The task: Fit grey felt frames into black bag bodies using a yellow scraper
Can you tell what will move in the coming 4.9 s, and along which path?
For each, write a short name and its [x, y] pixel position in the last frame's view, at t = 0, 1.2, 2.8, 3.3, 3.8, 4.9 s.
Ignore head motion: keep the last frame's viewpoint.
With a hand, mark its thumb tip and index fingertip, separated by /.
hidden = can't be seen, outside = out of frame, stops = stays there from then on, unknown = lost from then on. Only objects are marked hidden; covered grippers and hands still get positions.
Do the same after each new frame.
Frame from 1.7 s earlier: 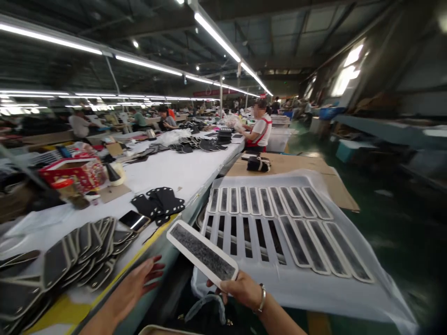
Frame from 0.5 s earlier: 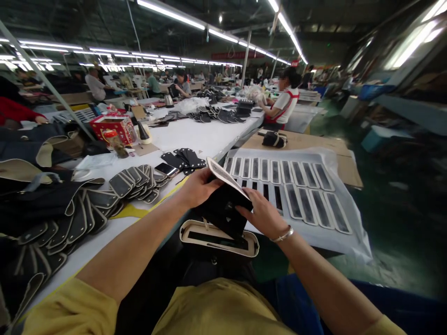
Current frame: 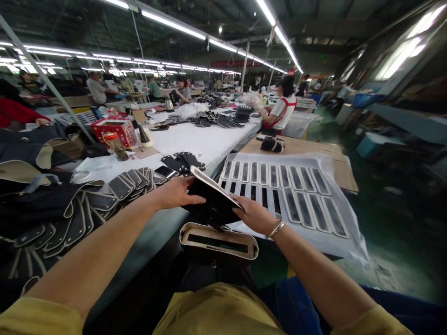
grey felt frame with cream border and black lining: [216, 193] [218, 204] [221, 207] [218, 213] [224, 219] [222, 224]
left hand: [204, 199]/[203, 187] [186, 211]/[191, 209] unknown
right hand: [234, 208]/[228, 197] [231, 227]/[231, 203] [242, 236]/[237, 210] [244, 235]/[236, 211] [253, 232]/[246, 209] [250, 239]/[244, 213]

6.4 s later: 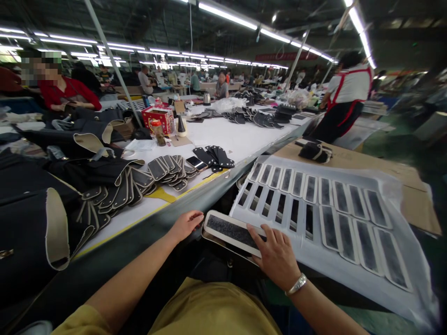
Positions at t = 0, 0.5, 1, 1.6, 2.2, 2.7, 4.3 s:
grey felt frame with cream border and black lining: [234, 233] [233, 226] [239, 228] [236, 240] [234, 242] [232, 241] [242, 247]
black bag body with cream rim: [229, 260] [230, 260] [239, 263] [232, 263] [228, 260] [227, 259] [240, 269]
left hand: [203, 217]/[205, 216] [211, 242]/[210, 239] [236, 266]/[236, 248] [216, 250]/[220, 248] [212, 247]/[216, 245] [212, 247]/[216, 247] [229, 263]/[231, 260]
right hand: [252, 254]/[249, 225] [253, 246]/[244, 224] [259, 250]/[254, 224] [257, 256]/[245, 243] [257, 264]/[243, 244] [256, 265]/[242, 244] [274, 258]/[274, 262]

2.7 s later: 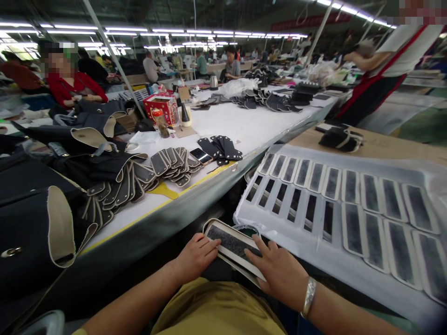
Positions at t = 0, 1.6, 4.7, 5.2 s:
grey felt frame with cream border and black lining: [235, 247] [247, 255] [239, 247] [242, 249]
black bag body with cream rim: [229, 268] [244, 281] [227, 263] [231, 265]
left hand: [213, 253]/[217, 252] [232, 271]/[234, 268] [279, 297]/[283, 291] [269, 290]/[277, 287]
right hand: [263, 277]/[247, 251] [285, 272]/[285, 277] [280, 280]/[273, 249] [286, 285]/[300, 296]

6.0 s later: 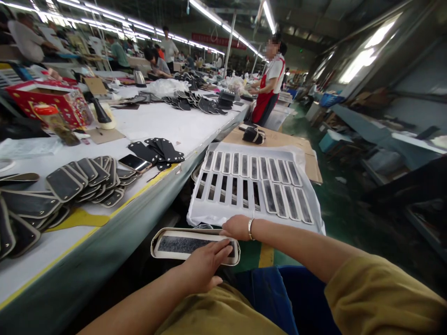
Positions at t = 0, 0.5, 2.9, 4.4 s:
grey felt frame with cream border and black lining: [194, 246] [196, 247] [208, 244] [202, 247]
black bag body with cream rim: [186, 264] [190, 267] [204, 258] [195, 270]
left hand: [220, 285]/[232, 251] [224, 271]/[234, 250] [235, 268]/[236, 263] [157, 239]/[156, 246]
right hand: [220, 234]/[228, 234] [221, 241]/[239, 245] unknown

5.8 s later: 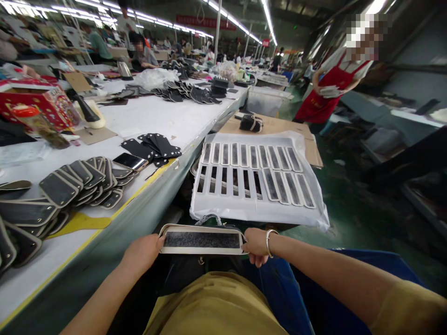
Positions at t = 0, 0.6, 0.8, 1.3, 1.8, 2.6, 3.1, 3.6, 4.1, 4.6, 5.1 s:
left hand: [167, 235]/[160, 251] [165, 232]/[160, 243] [169, 226]/[166, 237] [168, 225]/[167, 239] [168, 236]/[162, 247] [168, 234]/[158, 247] [167, 235]/[157, 248] [167, 235]/[159, 248] [162, 240]/[162, 244] [166, 235]/[162, 245] [168, 235]/[163, 246]
right hand: [247, 251]/[254, 261] [242, 237]/[245, 253] [241, 235]/[246, 251] [242, 235]/[246, 250] [242, 235]/[249, 250] [242, 230]/[244, 239] unknown

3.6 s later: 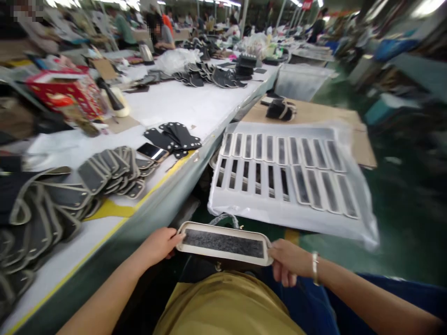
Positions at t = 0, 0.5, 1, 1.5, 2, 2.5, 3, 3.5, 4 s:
left hand: [185, 235]/[177, 248] [179, 240]/[180, 245] [184, 235]/[179, 245] [186, 235]/[180, 246] [181, 226]/[181, 241] [182, 230]/[177, 239] [190, 230]/[181, 236] [189, 232]/[180, 236] [208, 244]/[199, 243]
right hand: [267, 252]/[267, 269] [266, 251]/[275, 274] [268, 250]/[279, 273] [267, 247]/[271, 268] [266, 247]/[267, 266] [266, 248]/[266, 265] [265, 248]/[269, 266] [266, 249]/[269, 265] [262, 253]/[272, 271]

